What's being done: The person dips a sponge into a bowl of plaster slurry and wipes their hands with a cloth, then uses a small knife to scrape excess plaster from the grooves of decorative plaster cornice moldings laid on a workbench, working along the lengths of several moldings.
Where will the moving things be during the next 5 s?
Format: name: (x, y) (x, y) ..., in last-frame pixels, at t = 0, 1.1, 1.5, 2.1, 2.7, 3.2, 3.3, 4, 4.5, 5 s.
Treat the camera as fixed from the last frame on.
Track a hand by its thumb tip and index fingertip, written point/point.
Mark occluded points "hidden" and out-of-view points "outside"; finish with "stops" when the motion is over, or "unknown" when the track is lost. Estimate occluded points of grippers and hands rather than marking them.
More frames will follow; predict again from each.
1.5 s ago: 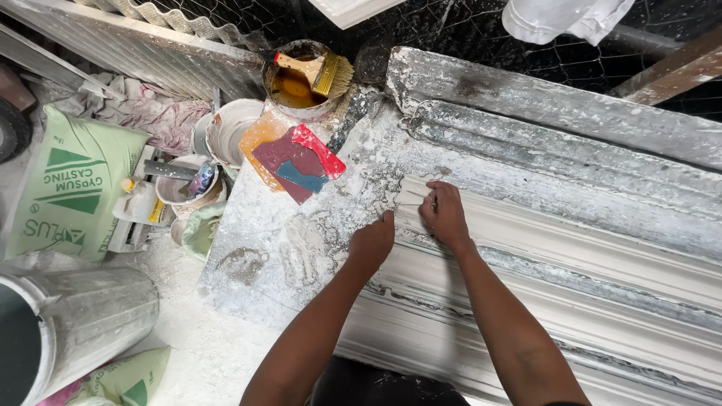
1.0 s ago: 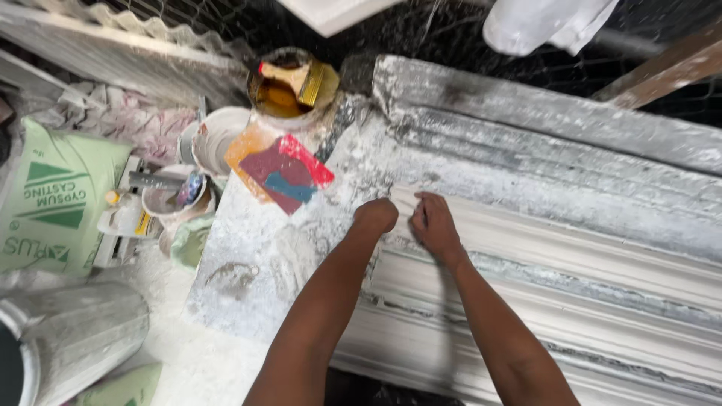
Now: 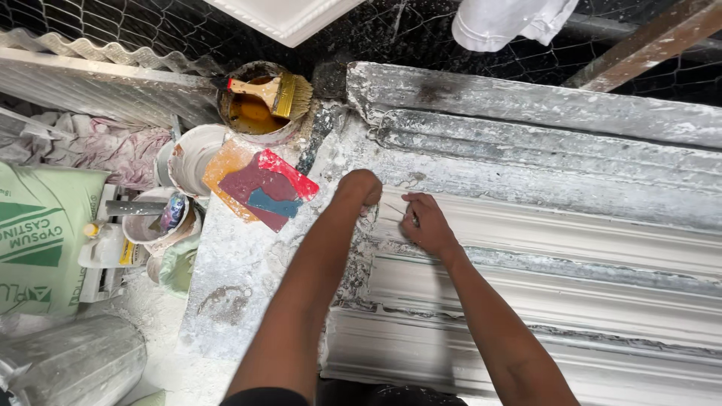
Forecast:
small metal putty knife: (384, 203) (417, 264) (405, 264) (427, 260) (456, 263) (517, 268) (507, 265) (556, 271) (645, 285) outside
left hand: (368, 202)/(367, 208) (410, 275)/(402, 269) (381, 269)/(392, 261) (399, 254)/(413, 253) (435, 256)/(443, 256) (497, 260)/(499, 261) (487, 255)/(493, 257) (533, 261)/(555, 261) (626, 278)/(625, 276) (720, 286)/(720, 283)
right hand: (406, 218)/(409, 219) (510, 297)/(549, 280) (516, 306)/(571, 297) (518, 303)/(585, 300) (516, 302)/(583, 298) (510, 297)/(571, 294) (519, 300)/(568, 294) (630, 317)/(683, 316) (641, 323)/(673, 317) outside

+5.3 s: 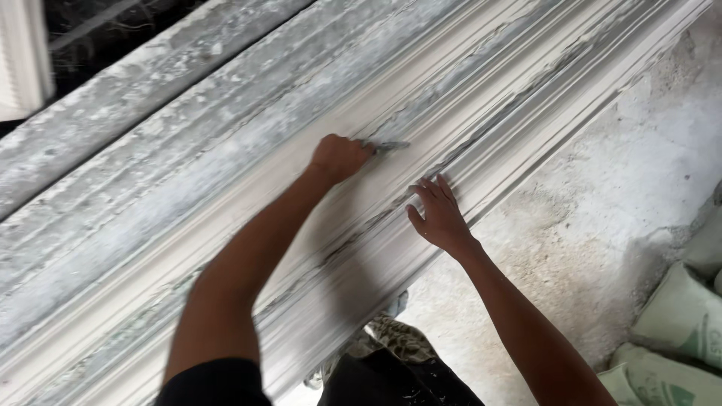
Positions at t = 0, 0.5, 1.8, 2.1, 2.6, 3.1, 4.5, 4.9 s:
small metal putty knife: (379, 148) (412, 126) (423, 130) (400, 150) (429, 123) (436, 117) (569, 10) outside
left hand: (361, 157)/(364, 152) (386, 136)/(394, 126) (406, 144)/(411, 128) (380, 168)/(390, 150) (408, 137)/(414, 126) (417, 129)/(418, 126) (549, 22)/(548, 20) (569, 5)/(561, 6)
right hand: (410, 208)/(414, 187) (453, 154)/(456, 131) (520, 92)/(519, 65) (513, 95)/(520, 61) (516, 89)/(525, 54) (516, 88)/(524, 56) (602, 18)/outside (611, 14)/outside

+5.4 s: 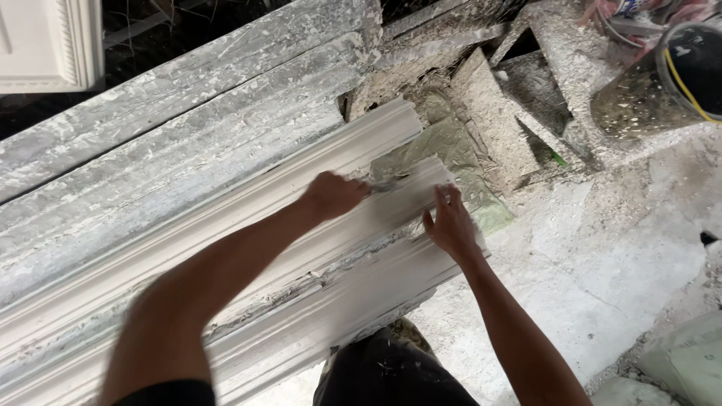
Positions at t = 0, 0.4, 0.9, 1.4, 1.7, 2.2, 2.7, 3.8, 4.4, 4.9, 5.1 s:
small metal putty knife: (378, 187) (390, 180) (409, 175) (472, 164) (497, 208) (478, 214) (463, 203) (456, 191) (453, 146) (429, 131) (441, 131)
left hand: (368, 191)/(368, 187) (373, 182)/(372, 184) (394, 176)/(390, 175) (461, 181)/(458, 173) (396, 183)/(393, 170) (373, 180)/(361, 167) (373, 182)/(361, 169) (375, 186)/(359, 163) stops
right hand: (427, 211)/(438, 184) (425, 213)/(437, 185) (425, 214)/(435, 187) (473, 182)/(463, 170) (506, 216)/(498, 202) (485, 221)/(481, 212) (477, 214)/(471, 207) (472, 196)/(465, 193) (452, 151)/(449, 149) (444, 138)/(442, 137) (442, 136)/(440, 135)

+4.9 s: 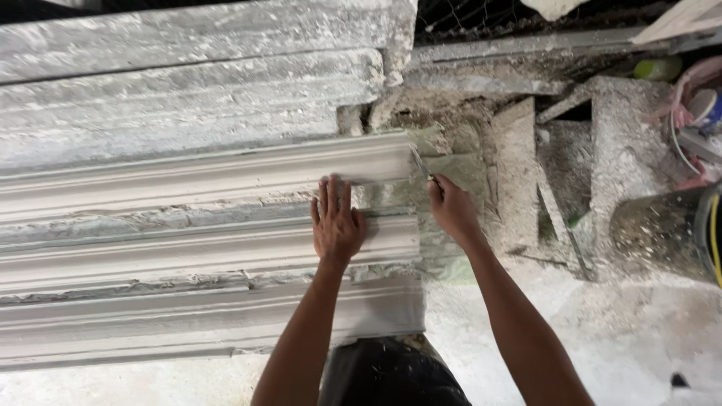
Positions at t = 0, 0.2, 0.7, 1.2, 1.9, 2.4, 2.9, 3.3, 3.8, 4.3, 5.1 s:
small metal putty knife: (428, 174) (440, 178) (425, 165) (439, 158) (406, 140) (437, 148) (430, 129) (404, 145) (442, 146) (449, 136) (429, 151)
right hand: (438, 188)/(439, 184) (437, 185)/(438, 182) (435, 173)/(437, 171) (439, 167)/(442, 169) (421, 153)/(426, 165) (444, 152)/(449, 157) (444, 147)/(449, 152) (412, 166)/(421, 170) (449, 153)/(453, 159) (452, 146)/(443, 150) (441, 153)/(433, 159)

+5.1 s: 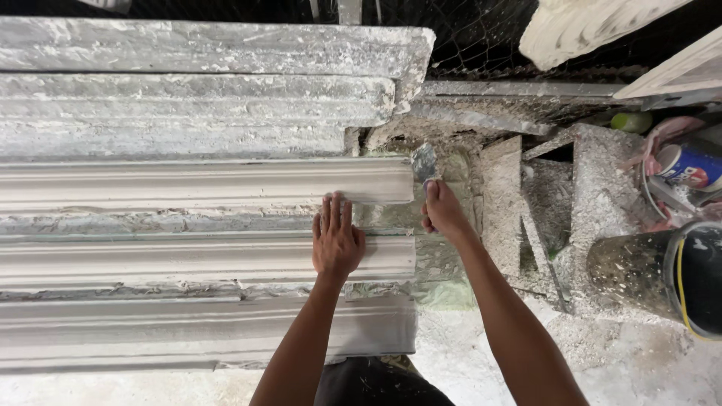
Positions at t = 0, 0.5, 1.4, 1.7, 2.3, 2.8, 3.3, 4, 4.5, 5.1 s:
small metal putty knife: (428, 177) (416, 218) (383, 223) (179, 350) outside outside outside outside outside outside
left hand: (354, 227)/(347, 201) (355, 226)/(347, 199) (342, 242)/(348, 237) (166, 369)/(194, 355) outside outside outside outside outside outside
right hand: (439, 179)/(430, 185) (429, 205)/(422, 211) (383, 234)/(379, 239) (195, 359)/(200, 368) outside outside outside outside outside outside

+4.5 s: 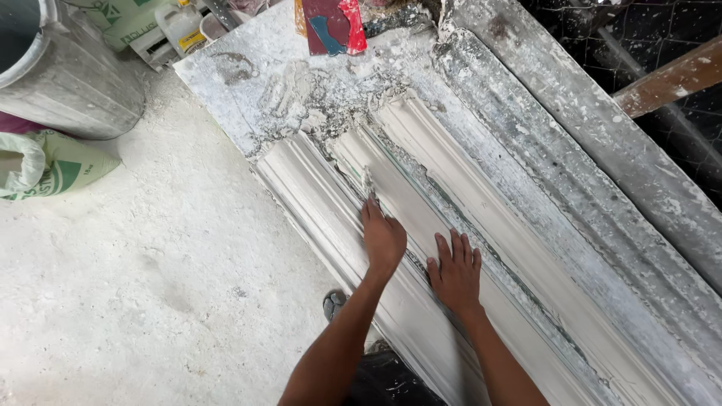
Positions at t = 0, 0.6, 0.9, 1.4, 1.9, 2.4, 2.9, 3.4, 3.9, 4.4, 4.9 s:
small metal putty knife: (370, 194) (341, 161) (330, 144) (344, 162) (350, 175) (369, 197) (363, 190) (385, 218) (416, 254) (437, 278) (439, 286)
left hand: (379, 208)/(361, 185) (358, 184)/(343, 163) (341, 157)/(328, 139) (338, 175)/(337, 151) (323, 171)/(339, 176) (343, 193)/(360, 198) (337, 186)/(354, 190) (360, 213)/(378, 219) (391, 250)/(408, 255) (414, 273)/(427, 276) (413, 283)/(431, 281)
right hand: (431, 260)/(440, 235) (429, 257)/(437, 232) (426, 254)/(436, 228) (423, 255)/(432, 229) (439, 279)/(458, 261) (450, 313)/(468, 313) (449, 296)/(469, 314) (443, 287)/(481, 305) (455, 316)/(478, 302) (463, 310)/(471, 303) (503, 370)/(544, 373)

